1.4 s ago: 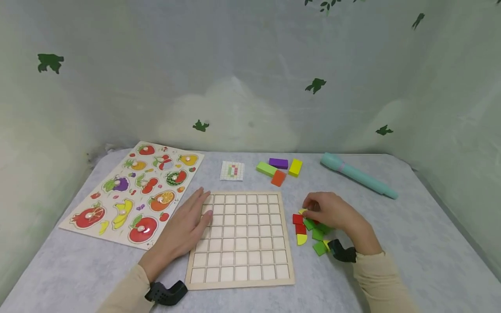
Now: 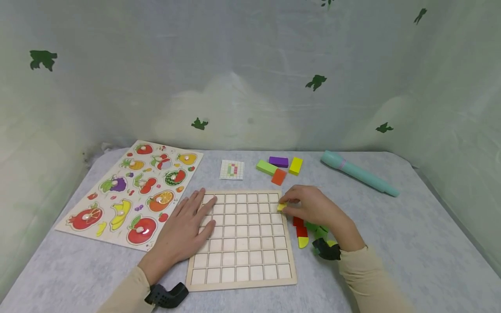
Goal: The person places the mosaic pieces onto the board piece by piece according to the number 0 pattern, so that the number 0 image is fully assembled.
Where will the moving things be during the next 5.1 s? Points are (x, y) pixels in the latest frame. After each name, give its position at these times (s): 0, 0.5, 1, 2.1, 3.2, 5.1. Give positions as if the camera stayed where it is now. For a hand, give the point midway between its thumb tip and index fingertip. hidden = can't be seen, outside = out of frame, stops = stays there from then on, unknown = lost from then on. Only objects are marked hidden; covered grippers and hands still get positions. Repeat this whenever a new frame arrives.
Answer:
yellow quarter-circle tile: (281, 207) (240, 208) (229, 209) stops
red square tile: (297, 222) hidden hidden hidden (297, 216) (241, 207)
right hand: (273, 209) (233, 209) (221, 211) (270, 212) (288, 218) (227, 210)

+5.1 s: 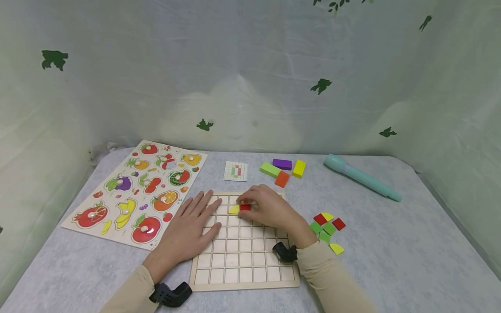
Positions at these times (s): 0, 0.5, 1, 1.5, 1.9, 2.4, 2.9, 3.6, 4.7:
yellow quarter-circle tile: (327, 216) (327, 216) (327, 216) (327, 215) (326, 214) (326, 214) (321, 211) (302, 207) (255, 209)
right hand: (231, 211) (232, 210) (263, 214) (291, 214) (310, 213) (315, 214) (312, 211) (292, 208) (245, 211)

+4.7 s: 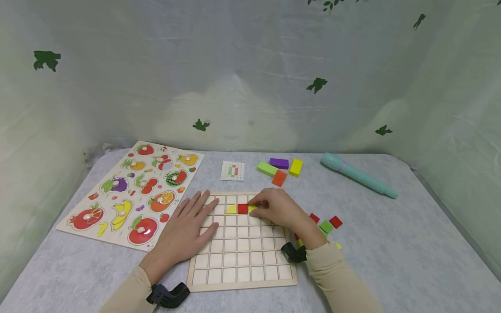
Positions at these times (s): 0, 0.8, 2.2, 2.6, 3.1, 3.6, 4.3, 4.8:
red square tile: (314, 218) hidden (311, 214) (303, 213) (277, 215) (258, 219) stops
right hand: (243, 210) (274, 214) (302, 215) (294, 214) (267, 217) (249, 222) (249, 222) (279, 223)

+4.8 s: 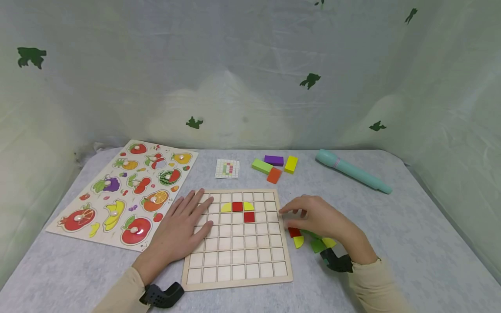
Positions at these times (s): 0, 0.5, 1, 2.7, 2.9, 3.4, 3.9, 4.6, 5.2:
red square tile: (294, 232) (293, 229) (291, 222) (250, 228) stops
red square tile: (331, 218) (331, 218) (331, 218) (331, 218) (331, 218) (331, 218) (331, 218) (327, 217) (299, 217)
right hand: (274, 220) (285, 227) (283, 224) (272, 223) (282, 220) (310, 214) (322, 217) (317, 218) (289, 219)

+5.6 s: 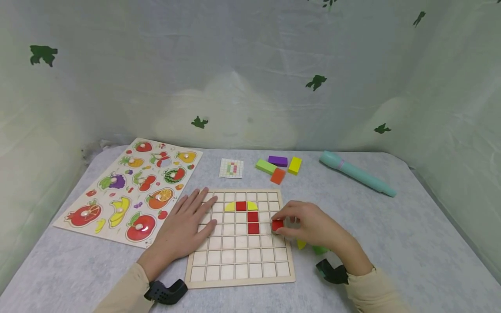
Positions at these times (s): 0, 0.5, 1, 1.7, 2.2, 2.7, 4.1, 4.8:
red square tile: (277, 225) (255, 240) stops
yellow quarter-circle tile: (301, 244) hidden hidden (300, 242) (294, 243) (267, 249) (254, 254) (254, 254)
right hand: (267, 227) (245, 242) (248, 241) (289, 245) (281, 247) (255, 253) (301, 241) (319, 247)

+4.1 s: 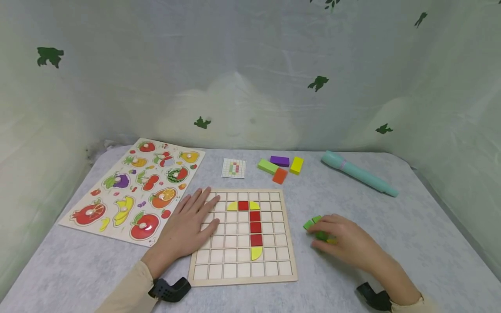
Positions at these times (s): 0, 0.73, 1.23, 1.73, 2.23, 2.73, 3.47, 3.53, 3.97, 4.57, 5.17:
green square tile: hidden (322, 247) (312, 243) (274, 241) (248, 252) (244, 254) stops
yellow quarter-circle tile: (334, 244) (334, 244) (334, 244) (334, 244) (334, 244) (334, 244) (333, 244) (333, 244) (333, 244) (325, 244) (302, 242)
right hand: (303, 240) (321, 247) (303, 246) (265, 245) (239, 254) (234, 257) (291, 247) (297, 246) (323, 246) (315, 245) (292, 245)

